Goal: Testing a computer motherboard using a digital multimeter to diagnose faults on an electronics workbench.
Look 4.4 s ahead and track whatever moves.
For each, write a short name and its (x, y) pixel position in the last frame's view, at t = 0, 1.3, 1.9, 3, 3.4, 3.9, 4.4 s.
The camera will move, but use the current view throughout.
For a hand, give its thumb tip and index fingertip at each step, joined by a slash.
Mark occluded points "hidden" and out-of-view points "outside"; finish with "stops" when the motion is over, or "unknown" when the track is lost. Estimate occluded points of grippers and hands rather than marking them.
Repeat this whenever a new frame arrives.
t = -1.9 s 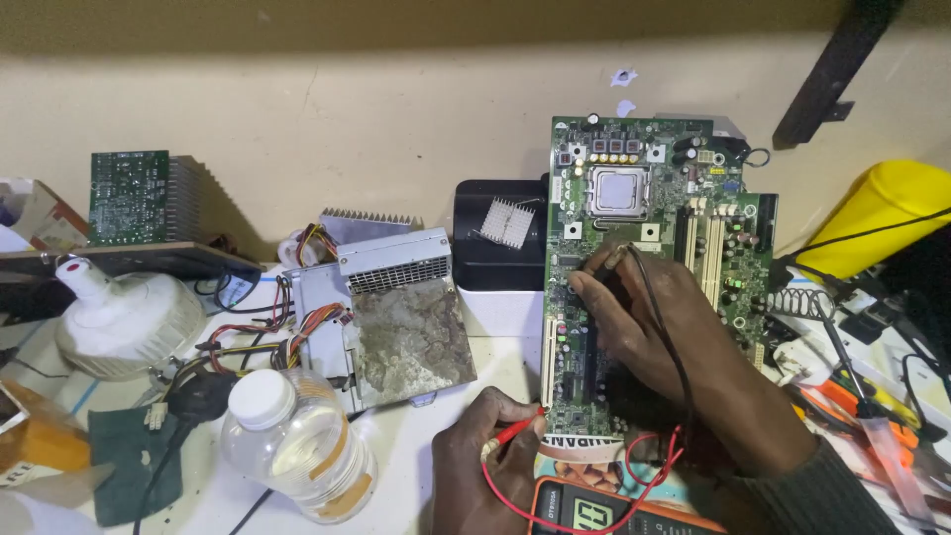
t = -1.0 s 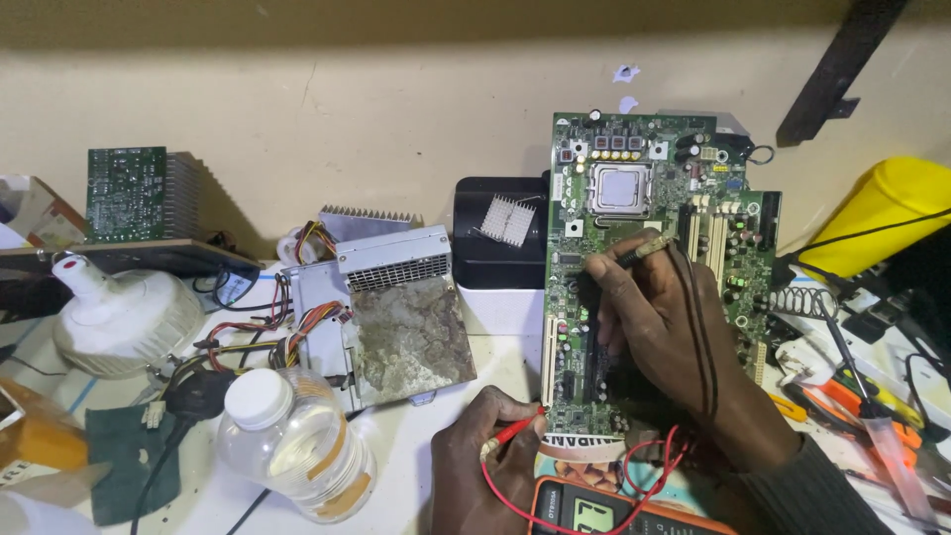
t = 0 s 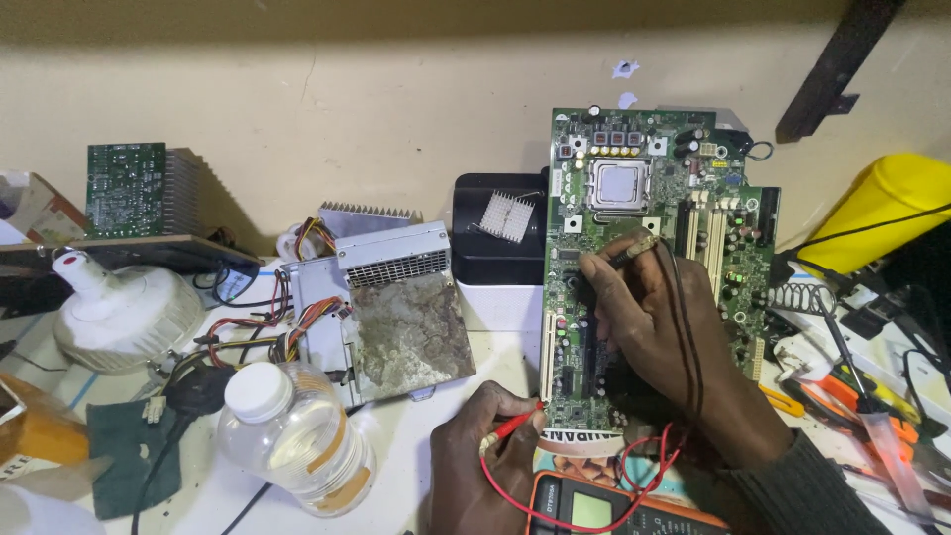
black multimeter probe: (617, 260) (615, 269) (617, 269) (618, 268) (642, 255) (631, 262) (629, 261)
right hand: (587, 263)/(591, 275) (582, 272)/(593, 289) (582, 271)/(593, 287) (583, 269)/(594, 291) (607, 253)/(612, 273) (598, 259)/(600, 280) (594, 260)/(599, 280)

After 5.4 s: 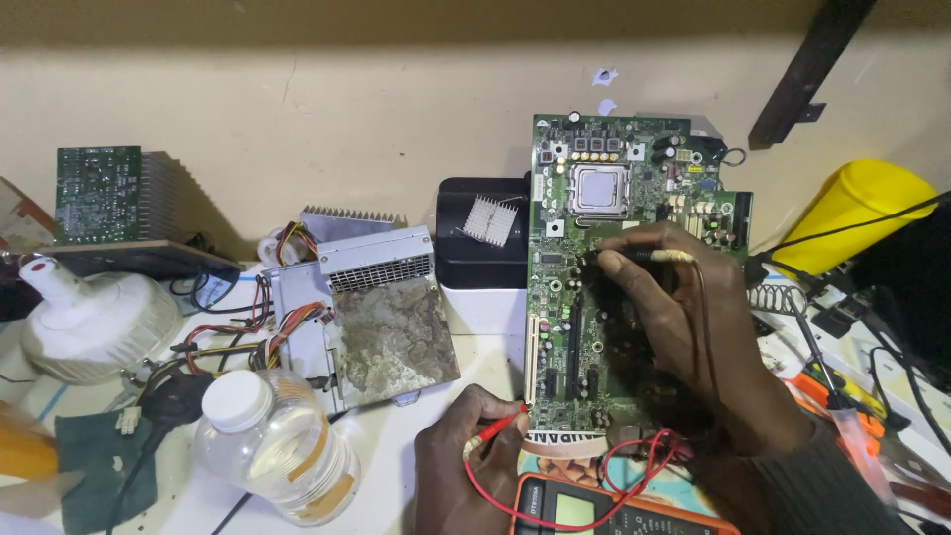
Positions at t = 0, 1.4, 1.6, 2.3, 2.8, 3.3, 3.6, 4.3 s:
black multimeter probe: (637, 256) (629, 230) (630, 230) (630, 263) (617, 273) (630, 265) (847, 239) (805, 260)
right hand: (605, 257)/(601, 249) (602, 229)/(601, 238) (602, 231)/(602, 236) (602, 260)/(603, 253) (591, 264)/(592, 268) (603, 265)/(601, 258) (789, 221)/(802, 224) (765, 251)/(776, 252)

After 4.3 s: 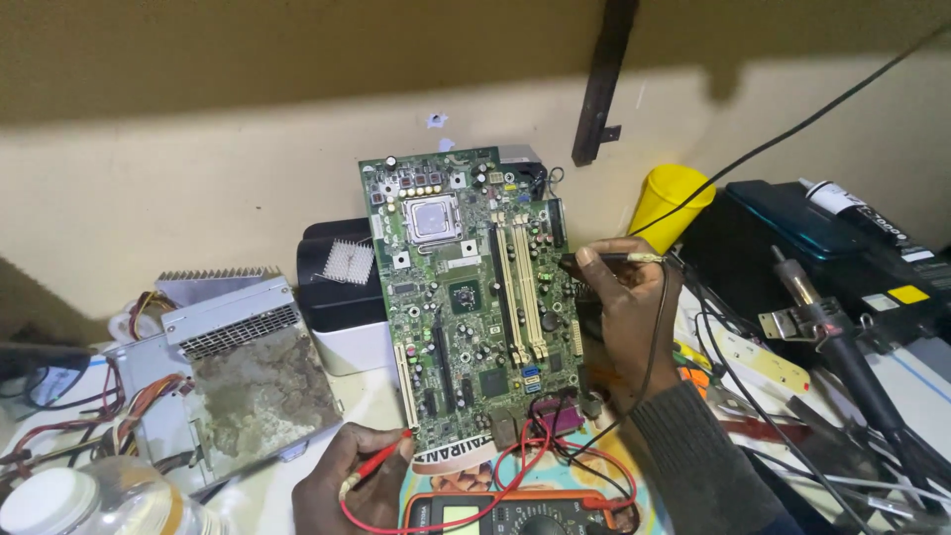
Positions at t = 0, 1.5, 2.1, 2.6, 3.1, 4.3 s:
black multimeter probe: (614, 257) (603, 276) (610, 277) stops

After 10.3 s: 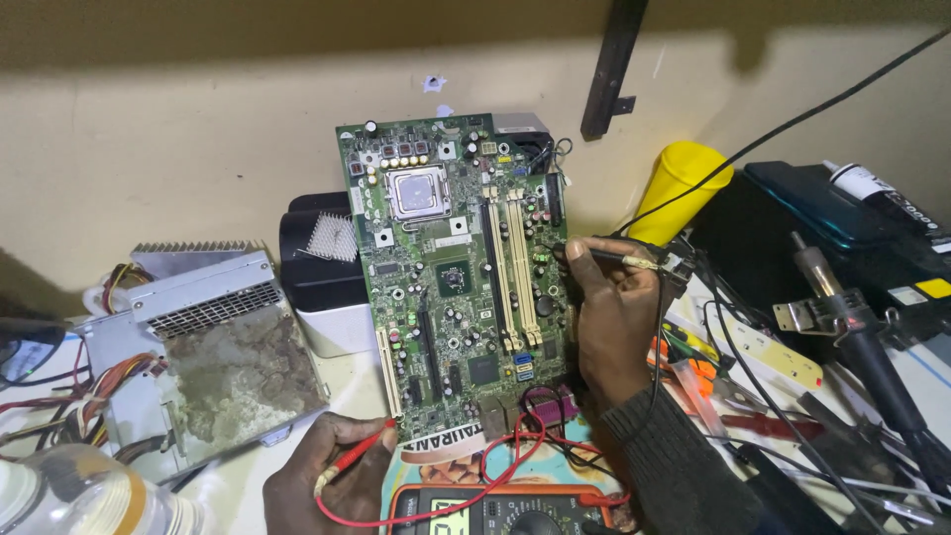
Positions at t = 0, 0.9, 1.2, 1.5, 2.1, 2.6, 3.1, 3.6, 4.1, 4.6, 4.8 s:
black multimeter probe: (609, 256) (608, 252) (607, 253) (617, 249) (632, 242) (629, 223) (485, 100) (482, 115) (473, 118) (470, 105) (459, 91)
red multimeter probe: (355, 453) (353, 454) (353, 454) (355, 454) (355, 452) (358, 451) (374, 451) stops
right hand: (574, 247)/(588, 246) (571, 245)/(582, 245) (571, 247)/(583, 245) (582, 241)/(596, 238) (603, 227)/(608, 228) (597, 209)/(605, 211) (452, 96)/(449, 95) (450, 110)/(458, 117) (441, 108)/(451, 121) (435, 94)/(445, 110) (425, 83)/(441, 112)

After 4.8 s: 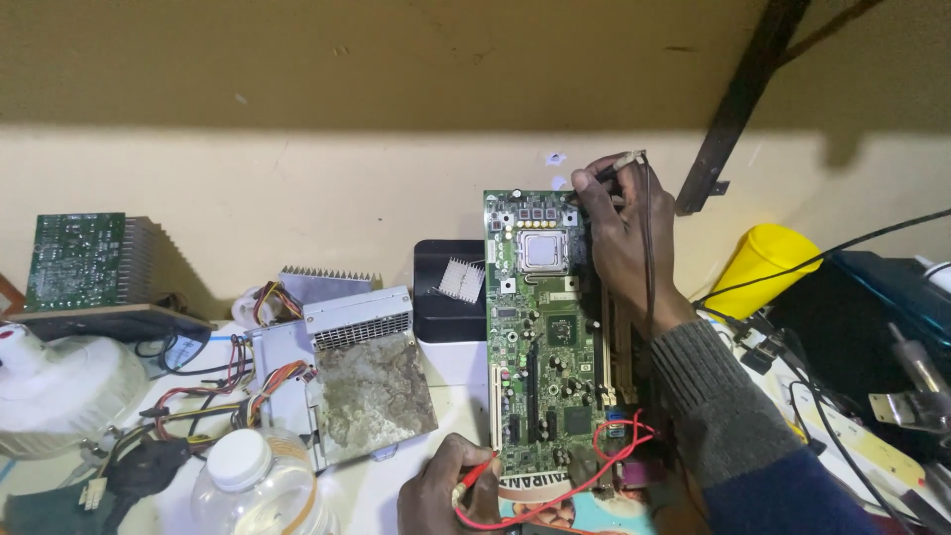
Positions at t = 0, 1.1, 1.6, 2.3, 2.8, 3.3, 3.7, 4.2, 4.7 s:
black multimeter probe: (605, 174) (608, 181) (610, 182) (608, 185) (609, 186) (609, 189) (611, 186) (612, 188) (746, 248)
right hand: (582, 167)/(582, 187) (583, 176)/(582, 189) (584, 176)/(585, 185) (577, 179)/(572, 188) (580, 179)/(579, 188) (578, 182)/(576, 190) (582, 180)/(581, 190) (582, 182)/(582, 189) (729, 229)/(711, 217)

